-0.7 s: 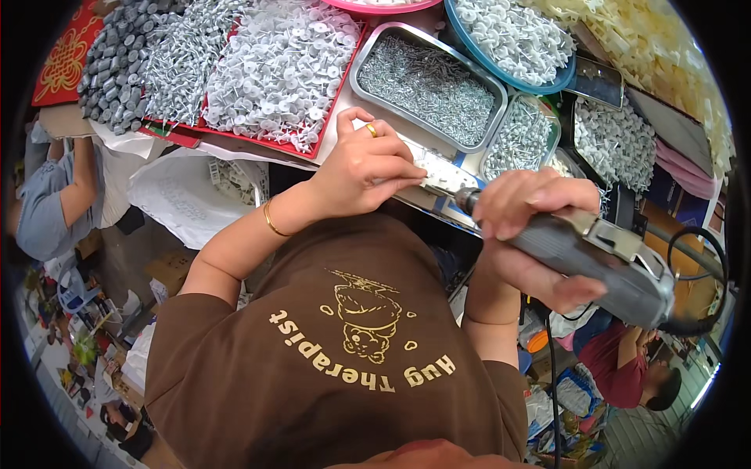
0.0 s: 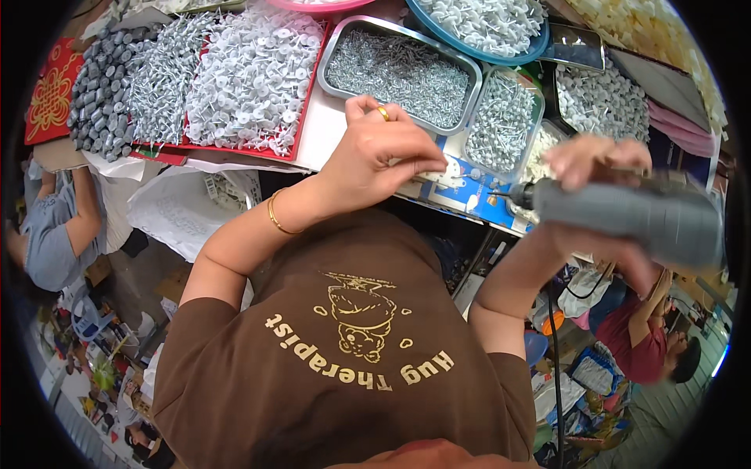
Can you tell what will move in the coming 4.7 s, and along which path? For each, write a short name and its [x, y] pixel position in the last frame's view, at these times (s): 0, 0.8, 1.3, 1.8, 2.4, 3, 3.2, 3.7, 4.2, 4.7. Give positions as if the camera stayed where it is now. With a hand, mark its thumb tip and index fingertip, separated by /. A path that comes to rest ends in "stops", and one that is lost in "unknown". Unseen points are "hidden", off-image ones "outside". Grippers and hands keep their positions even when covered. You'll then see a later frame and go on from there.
grey electric screwdriver: [613, 215] [580, 225] [580, 225] [548, 172] [484, 154] [538, 213] [533, 198] [661, 137] [625, 106] [625, 106]
white plastic gearbox with cream cover: [437, 172] [443, 173] [446, 174] [421, 161] [398, 161] [412, 159] [417, 161] [432, 173] [202, 189] hidden
left hand: [435, 172]/[438, 168] [449, 191]/[453, 181] [446, 185]/[455, 157] [404, 181]/[404, 152] [410, 182]/[401, 149] [409, 180]/[410, 149] [412, 178]/[414, 145] [395, 180]/[406, 152] [185, 188]/[194, 167] [179, 52]/[179, 48]
right hand: [651, 287]/[610, 122] [586, 257]/[532, 154] [598, 257]/[538, 151] [549, 212]/[492, 119] [420, 188]/[396, 115] [509, 249]/[447, 147] [515, 244]/[464, 148] [670, 119]/[657, 121] [604, 158]/[606, 159] [581, 182]/[585, 177]

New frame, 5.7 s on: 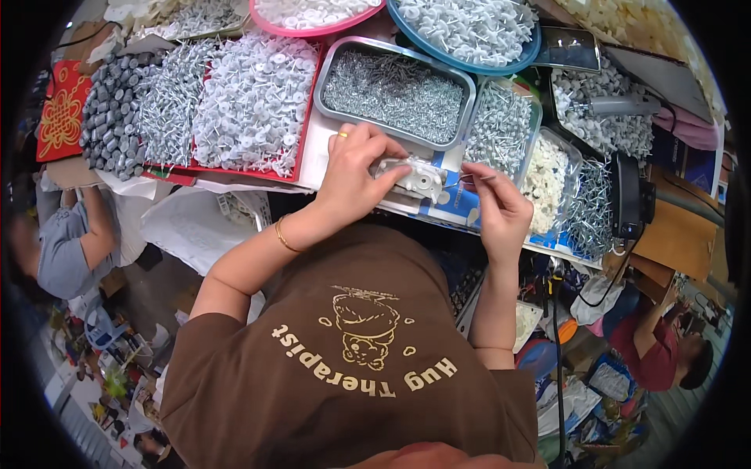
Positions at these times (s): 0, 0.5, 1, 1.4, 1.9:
thin metal rod: [472, 178] [464, 179] [453, 186] [445, 191] [434, 199]
left hand: [404, 172]/[397, 159] [408, 176]/[406, 168] [415, 174]/[413, 169] stops
right hand: [477, 175]/[468, 162] [472, 179]/[464, 170] [467, 188]/[455, 177] [455, 194]/[447, 183] [415, 217]/[418, 207]

